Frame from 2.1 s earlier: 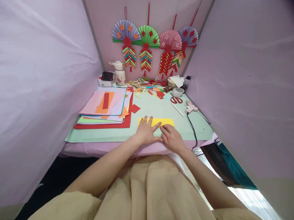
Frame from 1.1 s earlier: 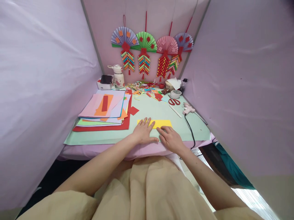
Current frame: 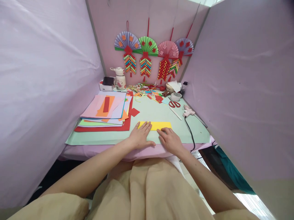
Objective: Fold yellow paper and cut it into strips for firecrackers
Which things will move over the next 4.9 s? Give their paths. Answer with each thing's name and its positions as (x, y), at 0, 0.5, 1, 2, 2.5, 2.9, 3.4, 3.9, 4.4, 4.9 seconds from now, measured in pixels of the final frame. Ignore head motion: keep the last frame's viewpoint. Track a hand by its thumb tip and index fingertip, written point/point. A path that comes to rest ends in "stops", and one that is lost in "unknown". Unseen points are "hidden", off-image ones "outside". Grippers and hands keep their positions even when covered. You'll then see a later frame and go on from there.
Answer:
left hand: (156, 144)/(153, 126) (147, 145)/(142, 125) (150, 134)/(154, 133) (146, 133)/(152, 132) (141, 133)/(146, 132) (139, 133)/(140, 133) (156, 145)/(156, 128) unknown
right hand: (161, 136)/(157, 131) (160, 136)/(157, 131) (159, 135)/(155, 131) (157, 134)/(153, 132) (157, 135)/(153, 132) (157, 135)/(153, 132) (160, 134)/(155, 132) (168, 134)/(162, 132) (174, 134)/(169, 131) (170, 132)/(165, 129)

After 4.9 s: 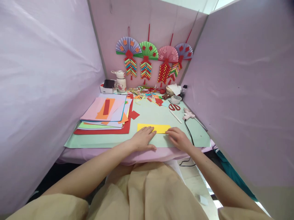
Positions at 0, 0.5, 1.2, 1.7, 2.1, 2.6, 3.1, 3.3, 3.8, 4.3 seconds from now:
folded yellow paper: (155, 128) (155, 128) (156, 129) (156, 128) (156, 129) (154, 130) (154, 129) (155, 128) (155, 129) (157, 139)
left hand: (156, 151)/(157, 133) (158, 147)/(159, 134) (157, 147)/(158, 134) (159, 145)/(160, 136) (153, 138)/(152, 137) (140, 135)/(139, 136) (144, 135)/(144, 132) (157, 138)/(156, 125) (157, 145)/(148, 126) (152, 145)/(152, 137)
right hand: (170, 136)/(165, 133) (163, 135)/(160, 137) (178, 136)/(173, 137) (165, 138)/(160, 136) (165, 138)/(161, 137) (166, 138)/(161, 137) (165, 138)/(161, 137) (160, 135)/(156, 129) (161, 139)/(164, 127) (168, 143)/(165, 139)

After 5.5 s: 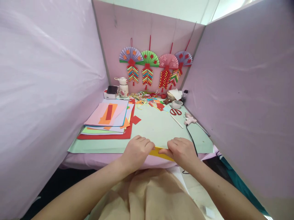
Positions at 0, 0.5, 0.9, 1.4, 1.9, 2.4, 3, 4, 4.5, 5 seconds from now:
folded yellow paper: (156, 152) (157, 156) (157, 158) (158, 168) (158, 164) (157, 163) (154, 136) (154, 145) (155, 146) (155, 131)
left hand: (151, 147)/(152, 149) (146, 150)/(147, 153) (145, 150)/(146, 153) (145, 153)/(140, 158) (137, 153)/(137, 159) (133, 151)/(130, 157) (141, 133)/(140, 134) (145, 139)/(142, 142) (138, 141)/(138, 144) (138, 129)/(135, 133)
right hand: (161, 148)/(173, 152) (173, 151)/(172, 157) (171, 153)/(173, 156) (173, 157)/(167, 152) (175, 151)/(169, 146) (174, 150)/(168, 144) (168, 125)/(168, 127) (172, 139)/(172, 143) (177, 139)/(179, 143) (179, 129)/(177, 130)

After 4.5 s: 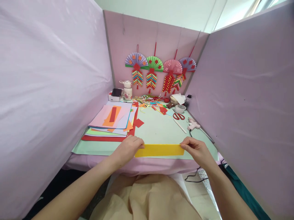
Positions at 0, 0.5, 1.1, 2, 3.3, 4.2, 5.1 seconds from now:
folded yellow paper: (159, 150) (158, 135) (159, 136) (160, 136) (157, 137) (157, 136) (158, 140)
slim craft knife: hidden hidden hidden hidden (142, 95) (159, 103) (185, 150)
left hand: (142, 144)/(141, 148) (142, 132)/(139, 136) (158, 142)/(160, 136) (164, 140)/(159, 128) (166, 140)/(163, 132) (166, 139)/(164, 131) (166, 156)/(172, 143)
right hand: (181, 144)/(183, 149) (183, 134)/(181, 135) (163, 139)/(158, 131) (165, 128)/(167, 121) (141, 94)/(143, 94) (162, 105)/(161, 106) (192, 153)/(183, 149)

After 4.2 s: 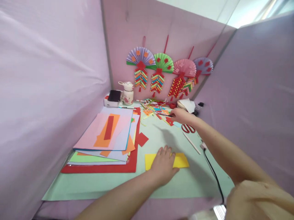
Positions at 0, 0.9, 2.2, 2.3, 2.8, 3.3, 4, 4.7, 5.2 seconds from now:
folded yellow paper: (167, 161) (171, 173) (171, 173) (171, 173) (177, 169) stops
slim craft knife: (169, 116) (207, 189) (200, 200) (198, 199) (204, 189) (201, 191) (178, 187) (160, 191) (219, 199)
left hand: (180, 169)/(175, 154) (184, 201)/(189, 176) unknown
right hand: (173, 119)/(171, 119) (219, 197)/(204, 186) (211, 213)/(197, 200) (211, 212)/(197, 201) (213, 196)/(200, 187) (214, 201)/(201, 191) (187, 196)/(178, 188) (169, 204)/(159, 193) (215, 204)/(211, 202)

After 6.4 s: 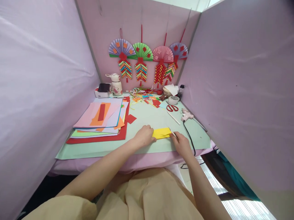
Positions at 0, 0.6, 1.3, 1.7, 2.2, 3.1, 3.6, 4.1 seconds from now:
folded yellow paper: (155, 134) (156, 135) (157, 137) (155, 137) (155, 137) (149, 126) (147, 121) (159, 128)
yellow paper strip: hidden hidden (156, 128) (120, 111) (101, 107) (99, 114) stops
slim craft knife: (174, 134) (173, 135) (174, 138) (174, 137) (174, 138) (185, 127) (179, 130) (185, 133)
left hand: (156, 139)/(152, 135) (165, 137)/(155, 132) (158, 132)/(156, 127) (123, 103)/(122, 99) (108, 107)/(106, 103) (140, 123)/(143, 124) (133, 120)/(138, 118) (145, 132)/(150, 126)
right hand: (173, 134)/(171, 135) (171, 138)/(171, 139) (171, 139)/(171, 139) (171, 139)/(171, 139) (170, 138)/(171, 139) (181, 131)/(180, 131) (176, 131)/(174, 131) (177, 133)/(176, 129)

